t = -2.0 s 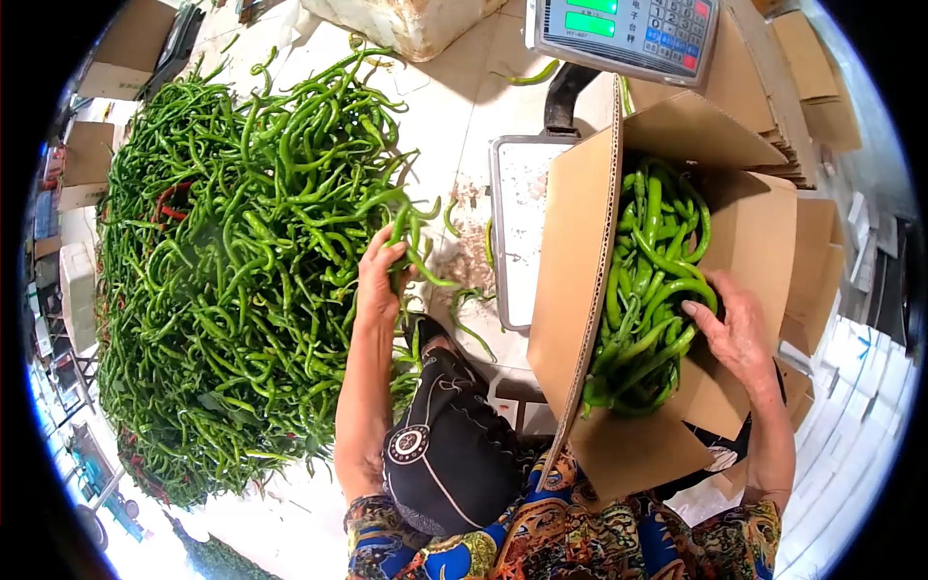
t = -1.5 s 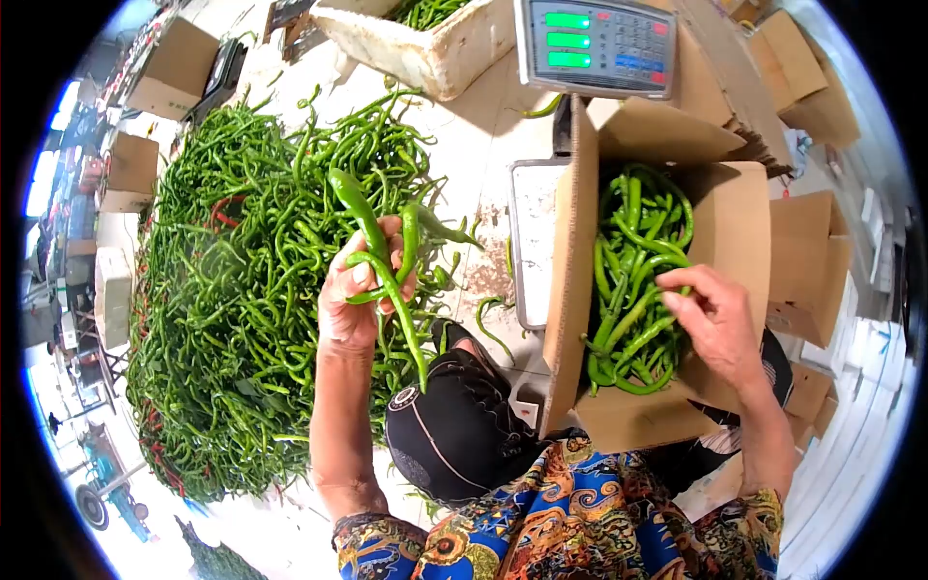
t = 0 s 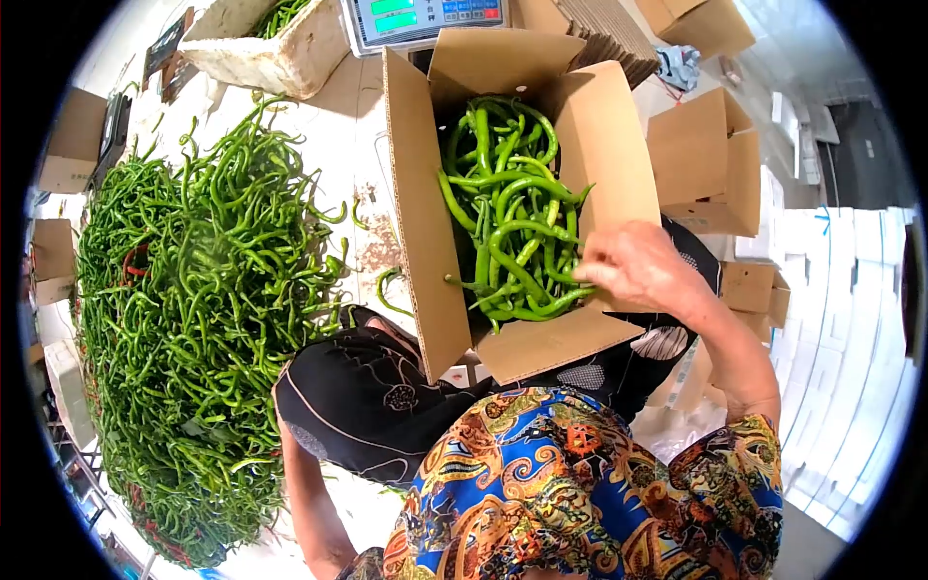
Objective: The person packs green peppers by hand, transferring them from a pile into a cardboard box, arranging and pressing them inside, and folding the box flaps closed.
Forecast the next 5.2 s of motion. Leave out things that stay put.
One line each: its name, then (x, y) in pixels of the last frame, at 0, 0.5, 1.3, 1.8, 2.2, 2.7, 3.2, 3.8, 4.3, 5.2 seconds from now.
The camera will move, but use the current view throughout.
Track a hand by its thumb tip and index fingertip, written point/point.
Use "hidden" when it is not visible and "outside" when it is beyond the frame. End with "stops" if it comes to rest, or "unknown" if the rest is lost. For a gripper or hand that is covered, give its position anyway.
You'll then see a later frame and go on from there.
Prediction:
bunch of green peppers: hidden hidden hidden hidden hidden (205, 294) (208, 296) (156, 319) (111, 287) (451, 102)
left hand: (312, 380)/(306, 364) (346, 390)/(340, 378) (357, 406)/(353, 397) (361, 380)/(357, 371) (247, 371)/(230, 361) (231, 289)/(192, 276) (228, 301)/(216, 285) (161, 335)/(149, 324) (103, 311)/(90, 302) (469, 165)/(432, 110)
right hand: (590, 277)/(601, 263) (561, 234)/(562, 200) (467, 117)/(476, 103) (516, 236)/(513, 219) (560, 162)/(561, 146) (534, 181)/(528, 168) (511, 202)/(502, 193) (470, 211)/(459, 202) (441, 259)/(429, 251) (530, 261)/(457, 153)

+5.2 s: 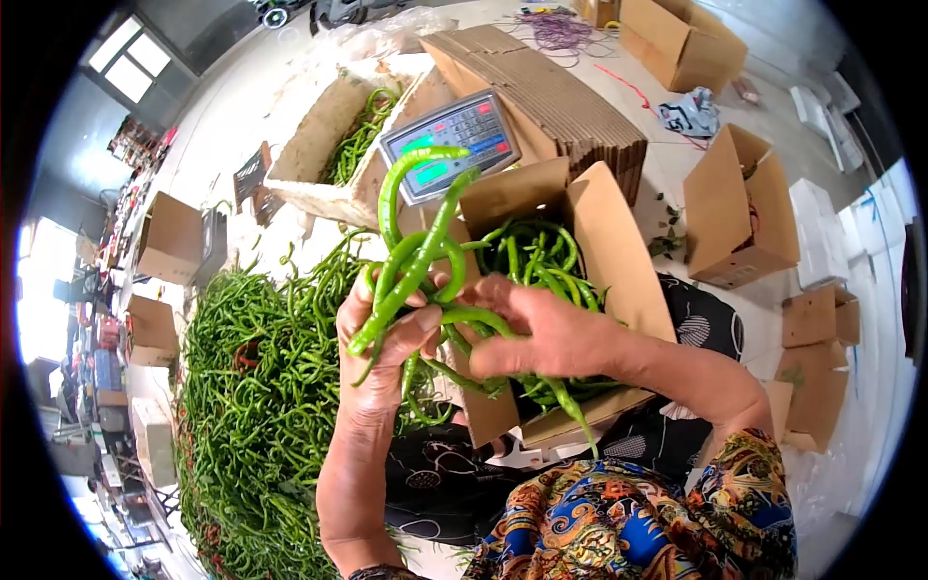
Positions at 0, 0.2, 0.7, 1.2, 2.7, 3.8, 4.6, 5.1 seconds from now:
bunch of green peppers: (423, 283) (474, 273) (557, 276) (621, 272) (564, 290) (551, 280) stops
left hand: (433, 315)/(412, 292) (495, 312)/(477, 288) (549, 314)/(516, 230) (461, 267)/(476, 233) (520, 374)/(529, 365) (493, 327)/(494, 299) (516, 340)/(524, 307) (488, 314)/(494, 288)
right hand: (469, 357)/(450, 298) (511, 239)/(483, 234) (602, 182)/(580, 197) (620, 194)/(610, 210) (567, 245)/(582, 227) (585, 226)/(588, 222) (568, 248)/(567, 234) (622, 199)/(625, 182)

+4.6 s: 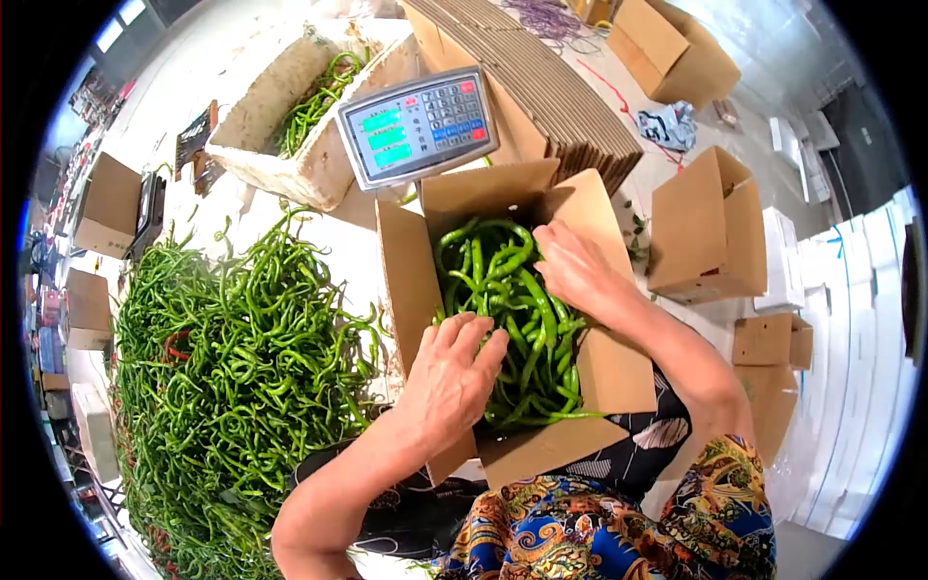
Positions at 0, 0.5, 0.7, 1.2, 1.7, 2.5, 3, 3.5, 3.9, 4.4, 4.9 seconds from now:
bunch of green peppers: hidden hidden hidden hidden (288, 333) (294, 328) (248, 337) (210, 358) (193, 361) (291, 287) (514, 307)
left hand: (488, 369)/(501, 334) (462, 343)/(472, 314) (459, 342)/(469, 314) (251, 350)/(248, 338) (294, 366)/(281, 322) (307, 346)/(307, 328) (240, 344)/(221, 331) (177, 349)/(179, 337) (135, 348)/(143, 337) (214, 286)/(235, 254) (451, 286)/(450, 258)
right hand: (547, 261)/(548, 246) (615, 216)/(621, 198) (616, 222)/(620, 203) (599, 229)/(596, 214) (552, 248)/(547, 241) (531, 266)/(528, 264) (522, 269)/(518, 268) (506, 298)/(502, 294) (451, 351)/(440, 332) (378, 412)/(342, 368) (617, 353)/(590, 333)

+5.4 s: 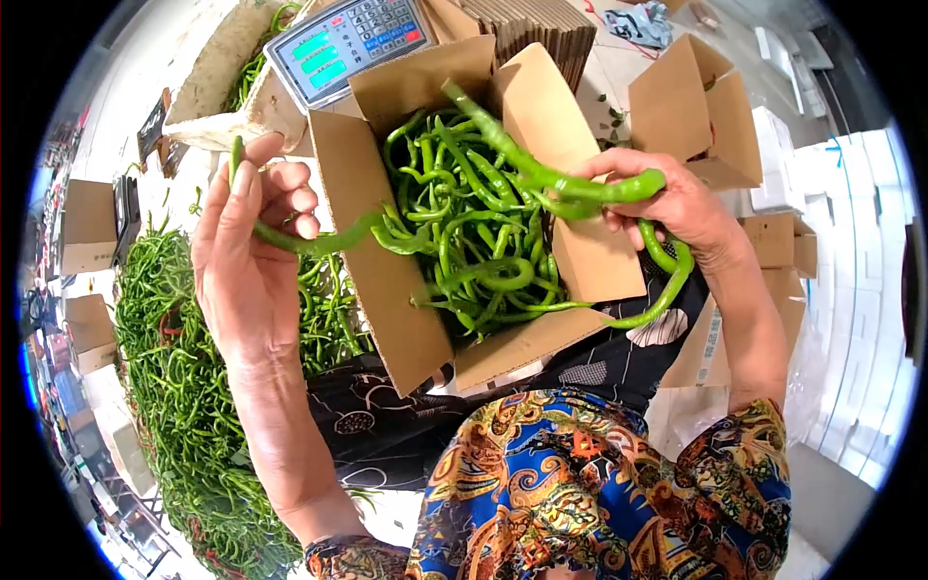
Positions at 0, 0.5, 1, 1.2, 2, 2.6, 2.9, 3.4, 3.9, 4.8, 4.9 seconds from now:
bunch of green peppers: (558, 196) (553, 215) (504, 238) (488, 242) (488, 242) (488, 242) (488, 242) (488, 242) hidden hidden hidden
curled green pepper: hidden hidden hidden (541, 288) (541, 288) (533, 258) (479, 278) stops
left hand: (239, 170)/(273, 137) (400, 223)/(390, 202) (347, 202)/(345, 195) (341, 211)/(335, 195) (340, 220)/(322, 175) (338, 209)/(317, 160) (344, 216)/(305, 158) (351, 201)/(306, 161) (371, 233)/(363, 211) (361, 246)/(368, 244) (363, 243)/(370, 243)
right hand: (608, 206)/(576, 182) (564, 209)/(537, 191) (549, 268)/(527, 199) (570, 233)/(561, 196) (573, 194)/(579, 181) (585, 209)/(584, 213) (552, 210)/(550, 199) (573, 161)/(577, 153) (569, 169)/(557, 176) (592, 172)/(586, 178) (574, 180)/(575, 182)

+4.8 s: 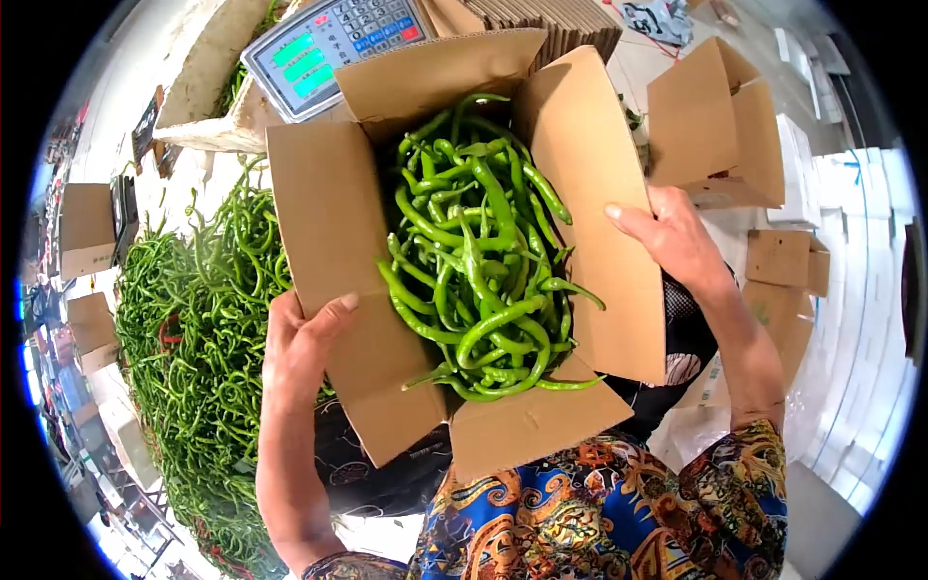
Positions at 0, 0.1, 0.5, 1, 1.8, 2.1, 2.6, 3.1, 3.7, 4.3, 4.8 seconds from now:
curled green pepper: (478, 331) (478, 331) (478, 331) (478, 331) (542, 342) (304, 191) (404, 138) (413, 156) hidden hidden hidden
long green pepper: hidden hidden (500, 255) (500, 255) (521, 261) (567, 208) (499, 216) (497, 207) (484, 199) (502, 207) (499, 207)
left hand: (351, 294)/(359, 287) (355, 283)/(363, 279) (358, 295)/(365, 293) (339, 274)/(323, 241) (480, 343)/(481, 329) (327, 241)/(339, 226) (361, 175)/(363, 151) (387, 167)/(392, 156) (461, 317)/(475, 290) (471, 256)/(482, 225) (443, 354)/(459, 333)
right hand: (611, 210)/(603, 212) (590, 213)/(590, 211) (589, 211)/(601, 217) (591, 199)/(611, 181) (490, 227)/(508, 216) (525, 152)/(541, 151) (487, 178)/(499, 167) (480, 179)/(499, 168) (505, 195)/(501, 181) (511, 185)/(510, 184) (530, 224)/(527, 207)

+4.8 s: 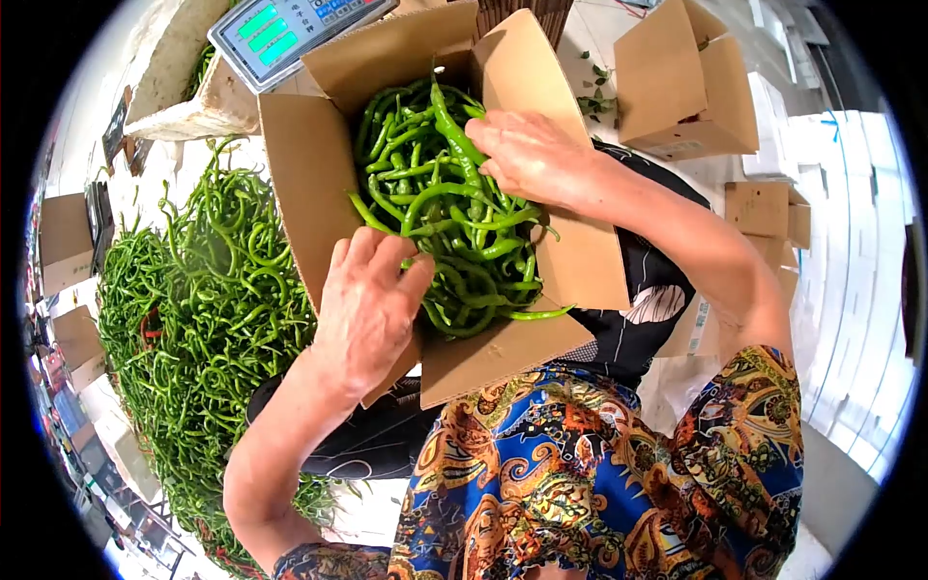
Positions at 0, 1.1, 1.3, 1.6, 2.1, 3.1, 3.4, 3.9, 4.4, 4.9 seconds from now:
long green pepper: (461, 142) (461, 143) (463, 146) (443, 178) hidden hidden hidden hidden hidden hidden
twisted green pepper: hidden hidden hidden hidden (503, 243) (455, 275) (492, 262) (460, 269) (452, 244) hidden
thin curved green pepper: hidden hidden hidden hidden hidden (437, 197) (437, 197) (437, 197) (437, 197) (419, 187)
left hand: (413, 292)/(427, 267) (494, 241)/(506, 233) (449, 237)/(461, 223) (456, 224)/(462, 201) (457, 179)/(466, 172) (383, 270)/(389, 247) (403, 261)/(425, 233) (401, 228)/(435, 204) (421, 313)/(423, 302) (399, 217)/(388, 211)
right hand: (495, 160)/(490, 143) (543, 198)/(525, 185) (533, 222)/(517, 209) (530, 269)/(517, 254) (510, 293)/(505, 283) (494, 295)/(494, 272) (561, 258)/(541, 247) (532, 308)/(534, 303) (510, 302)/(514, 292) (500, 258)/(484, 251)

